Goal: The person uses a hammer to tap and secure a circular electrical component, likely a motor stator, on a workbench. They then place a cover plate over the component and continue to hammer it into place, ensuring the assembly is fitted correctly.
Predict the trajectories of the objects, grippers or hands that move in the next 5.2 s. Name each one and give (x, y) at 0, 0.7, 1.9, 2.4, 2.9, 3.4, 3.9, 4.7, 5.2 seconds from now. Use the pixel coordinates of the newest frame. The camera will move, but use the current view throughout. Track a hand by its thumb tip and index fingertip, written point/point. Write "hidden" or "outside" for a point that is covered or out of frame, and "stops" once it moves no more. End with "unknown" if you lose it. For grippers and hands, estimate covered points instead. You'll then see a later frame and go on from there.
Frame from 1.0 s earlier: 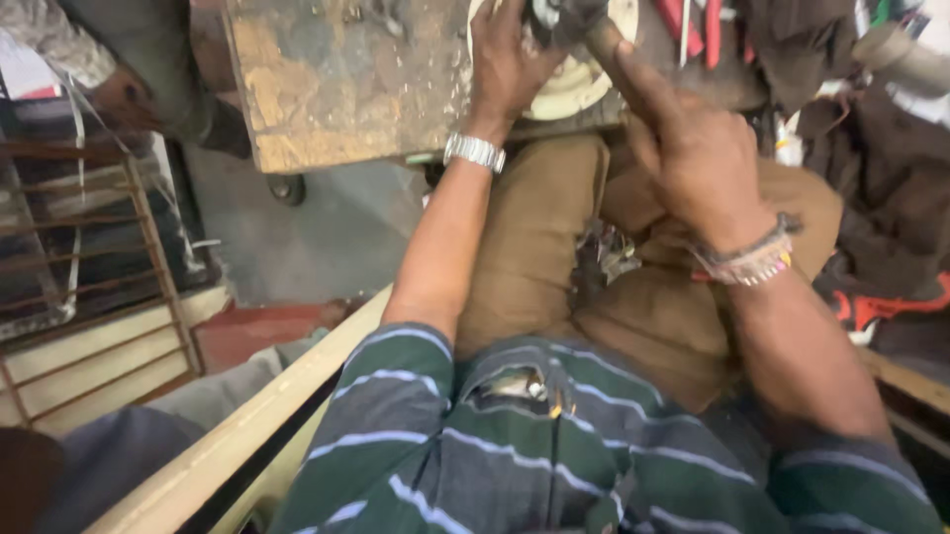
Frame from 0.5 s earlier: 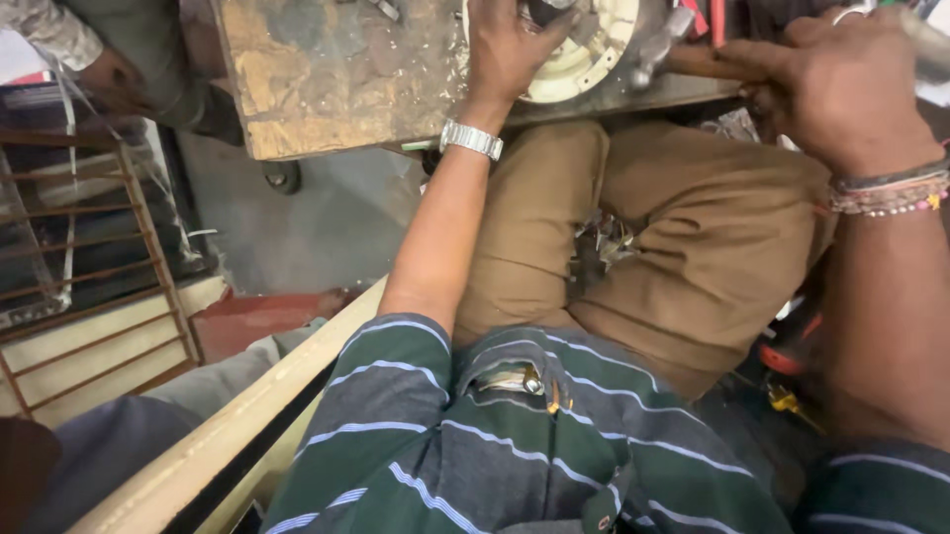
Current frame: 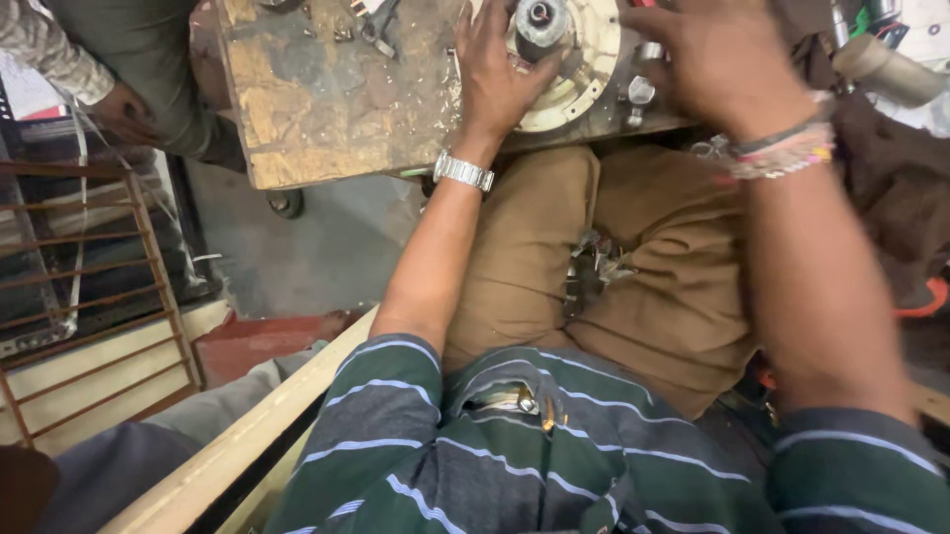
cylindrical metal sleeve: (539, 25) hidden (435, 94) stops
right hand: (658, 67)/(650, 27) (643, 52)/(644, 20) (653, 46)/(657, 12) (666, 40)/(669, 9) (636, 2)/outside outside outside (633, 20)/(628, 5) (618, 35)/(620, 28)

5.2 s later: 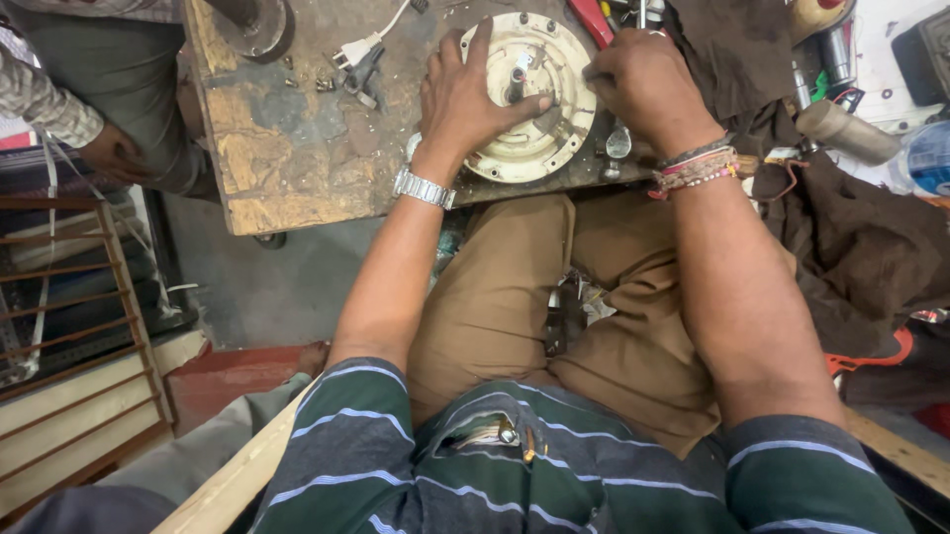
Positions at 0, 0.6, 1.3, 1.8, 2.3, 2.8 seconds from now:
left hand: (545, 109)/(484, 19) (545, 108)/(483, 19) (550, 108)/(486, 18) (544, 116)/(483, 25) (479, 48)/(458, 40) (467, 48)/(453, 65)
right hand: (595, 83)/(597, 77) (594, 83)/(595, 80) (595, 81)/(608, 76) (600, 61)/(605, 54) (608, 72)/(614, 62) (588, 83)/(601, 76)

